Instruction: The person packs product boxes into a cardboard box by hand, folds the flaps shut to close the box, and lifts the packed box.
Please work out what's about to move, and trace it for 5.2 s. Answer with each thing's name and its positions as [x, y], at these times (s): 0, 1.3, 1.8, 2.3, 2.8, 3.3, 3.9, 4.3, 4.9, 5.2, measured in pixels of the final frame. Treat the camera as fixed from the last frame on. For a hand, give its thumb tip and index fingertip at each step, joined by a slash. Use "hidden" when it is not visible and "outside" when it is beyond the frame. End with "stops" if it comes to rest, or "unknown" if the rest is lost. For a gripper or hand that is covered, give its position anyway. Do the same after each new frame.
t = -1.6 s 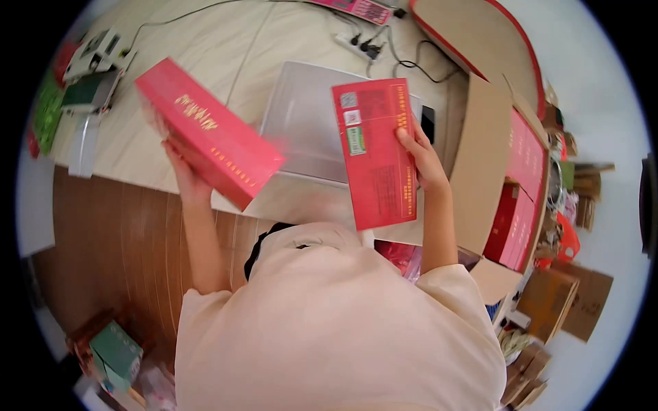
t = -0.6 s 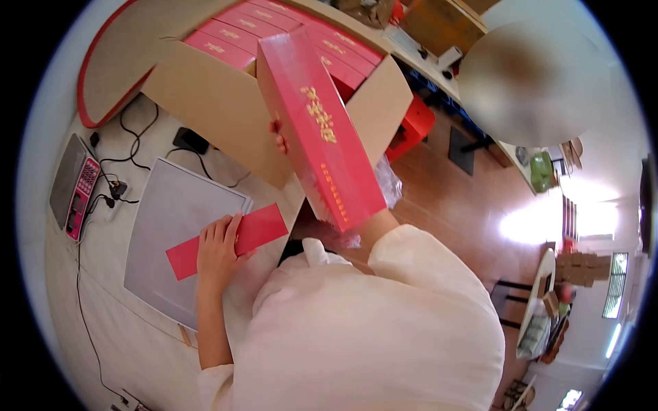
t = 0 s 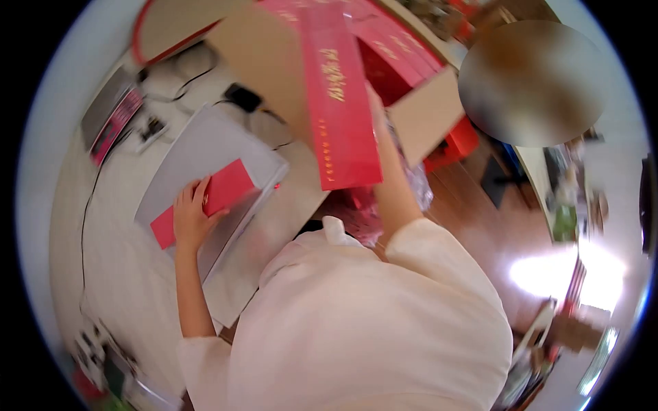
red product box with gold emblem: [339, 98] [193, 214] [167, 204] [159, 192] [219, 220] [213, 195] [179, 236] [188, 204] [184, 197] [173, 211]
red product box with gold emblem: [204, 203] [202, 334] [249, 288] [248, 261] stops
left hand: [224, 213]/[208, 176] [189, 368]/[186, 349] [256, 289]/[225, 279] [261, 261]/[239, 240] [255, 278]/[244, 269] [184, 245]/[187, 227] [175, 266]/[176, 247] [179, 237]/[173, 222] [191, 298]/[186, 292] [185, 284]/[179, 278]
right hand: [366, 75]/[345, 74] [223, 219]/[179, 201] [189, 208]/[156, 204] [173, 200]/[144, 193] [246, 227]/[206, 218] [214, 175]/[205, 193] [191, 176]/[193, 196] [195, 195]/[197, 192] [200, 211]/[176, 185] [183, 217]/[165, 185]

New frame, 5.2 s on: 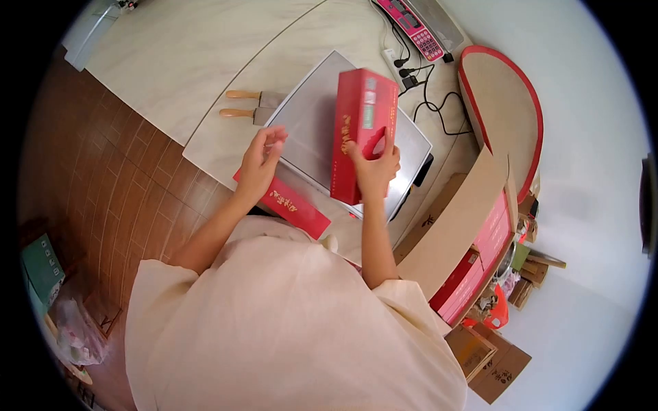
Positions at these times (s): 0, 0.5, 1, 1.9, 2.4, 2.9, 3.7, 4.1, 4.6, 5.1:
red product box with gold emblem: [363, 134] [367, 167] [366, 140] [371, 149] [361, 152] [364, 98] [445, 217] [432, 264] [487, 299] [472, 281]
left hand: [279, 143]/[283, 131] [342, 144]/[326, 125] [337, 152]/[304, 124] [279, 147]/[276, 129] [258, 149]/[257, 138] [246, 163]/[246, 153] [387, 196]/[390, 176] [425, 255]/[423, 218] [433, 258]/[438, 245] [349, 212]/[354, 201]
right hand: [355, 145]/[394, 131] [399, 174]/[370, 169] [340, 195]/[385, 150] [342, 176]/[377, 133] [347, 191]/[363, 147] [347, 115]/[368, 82] [436, 219]/[421, 194] [430, 275]/[419, 257] [486, 306]/[499, 303] [469, 279]/[483, 277]

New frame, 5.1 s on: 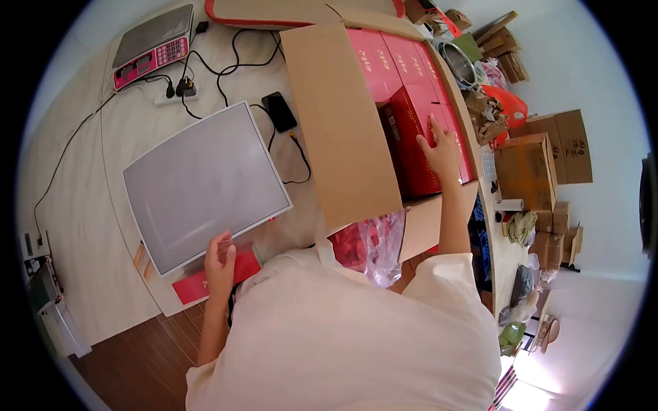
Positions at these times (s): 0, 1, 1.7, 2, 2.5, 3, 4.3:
red product box with gold emblem: [416, 142] [406, 154] stops
red product box with gold emblem: [216, 275] [197, 239] [180, 201] [186, 197] [156, 196] [159, 188] [231, 228]
left hand: [232, 247]/[228, 235] [197, 248]/[187, 208] [125, 237]/[126, 226] [166, 303]/[166, 297] [189, 305]/[190, 298] [187, 311]/[187, 304] [205, 251]/[186, 234]
right hand: [417, 139]/[431, 118] [263, 204]/[250, 192] [213, 208]/[198, 164] [197, 222]/[163, 184] [163, 211]/[135, 192] [161, 204]/[136, 179] [269, 198]/[254, 196]

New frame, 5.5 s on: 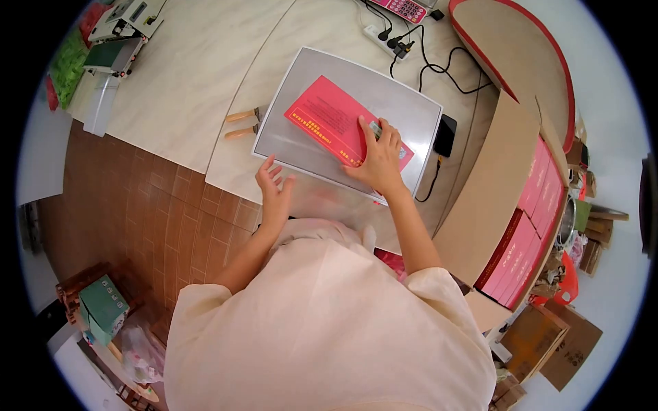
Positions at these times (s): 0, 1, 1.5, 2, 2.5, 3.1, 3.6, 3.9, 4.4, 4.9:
red product box with gold emblem: [347, 130] [333, 93] [356, 135] [394, 203] [377, 230] [378, 198] [391, 184] [400, 186] [400, 176] [406, 178]
left hand: [292, 177]/[272, 157] [251, 186]/[244, 173] [252, 195]/[251, 184] [341, 198]/[342, 177] [364, 232]/[357, 212] [364, 211]/[354, 201] [367, 194]/[367, 187] [377, 194]/[371, 183] [374, 178]/[366, 145] [398, 155]/[415, 156]
right hand: [346, 167]/[363, 119] [332, 116]/[334, 76] [352, 157]/[356, 117] [434, 208]/[411, 194] [376, 213]/[407, 193] [359, 172]/[389, 145] [430, 195]/[403, 184] [429, 201]/[409, 188] [425, 197]/[409, 182] [374, 234]/[439, 196]

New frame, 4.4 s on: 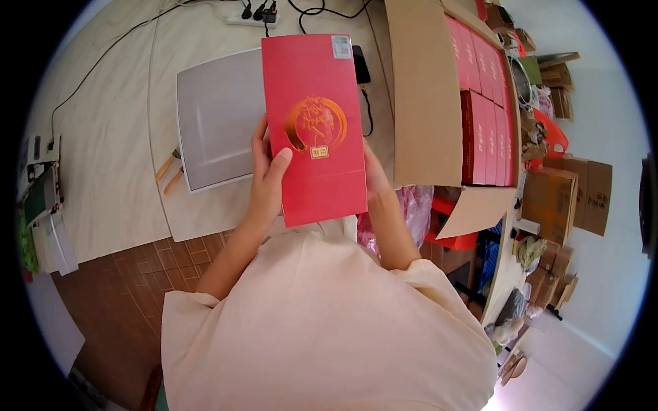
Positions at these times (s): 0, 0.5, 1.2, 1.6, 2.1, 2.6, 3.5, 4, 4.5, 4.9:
red product box with gold emblem: [315, 128] [309, 128] [409, 137] [471, 139] [491, 142] [466, 132] stops
metal trowel with wooden handle: [171, 160] [171, 160] [171, 160] [171, 160] [171, 160] [172, 159] [169, 186] [221, 137] [229, 133] [224, 133]
metal trowel with wooden handle: [178, 177] [178, 177] [178, 177] [178, 177] [178, 177] [180, 172] [174, 189] [231, 146] [272, 135] [289, 136]
left hand: [290, 147]/[269, 121] [298, 112]/[319, 101] [414, 127]/[396, 84] [435, 145]/[429, 113] [309, 151]/[317, 139] [170, 185]/[154, 177] [176, 205]/[168, 207] [229, 167]/[223, 169] [236, 155]/[231, 151] [223, 156]/[206, 139]
right hand: [356, 132]/[334, 127] [316, 200]/[360, 124] [453, 131]/[420, 110] [500, 161]/[508, 135] [499, 145]/[507, 121] [466, 133]/[473, 124] [318, 171]/[315, 165] [231, 190]/[228, 189] [284, 162]/[280, 161] [367, 194]/[377, 182]

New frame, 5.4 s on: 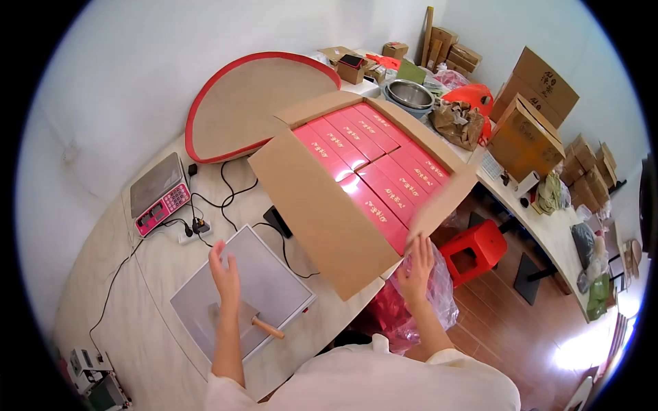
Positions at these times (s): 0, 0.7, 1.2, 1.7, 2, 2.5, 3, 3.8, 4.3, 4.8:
large cardboard box: [365, 185] [363, 186] [362, 185] [382, 172] [382, 175] [391, 171] [377, 181] [386, 196] [379, 206] [384, 200]
left hand: [229, 254]/[220, 242] [297, 112]/[291, 115] [320, 129]/[310, 141] [313, 108]/[309, 101] [369, 173]/[359, 155] [369, 176]/[351, 153] [368, 174]/[351, 152] [339, 153]/[328, 140] [310, 120]/[309, 122] [298, 143]/[294, 148]
right hand: [402, 264]/[418, 238] [385, 260]/[392, 234] [381, 260]/[393, 235] [400, 234]/[410, 224] [438, 226]/[438, 218] [482, 179]/[474, 173] [449, 185]/[470, 182] [453, 234]/[460, 236] [444, 237]/[451, 241] [472, 214]/[470, 215]

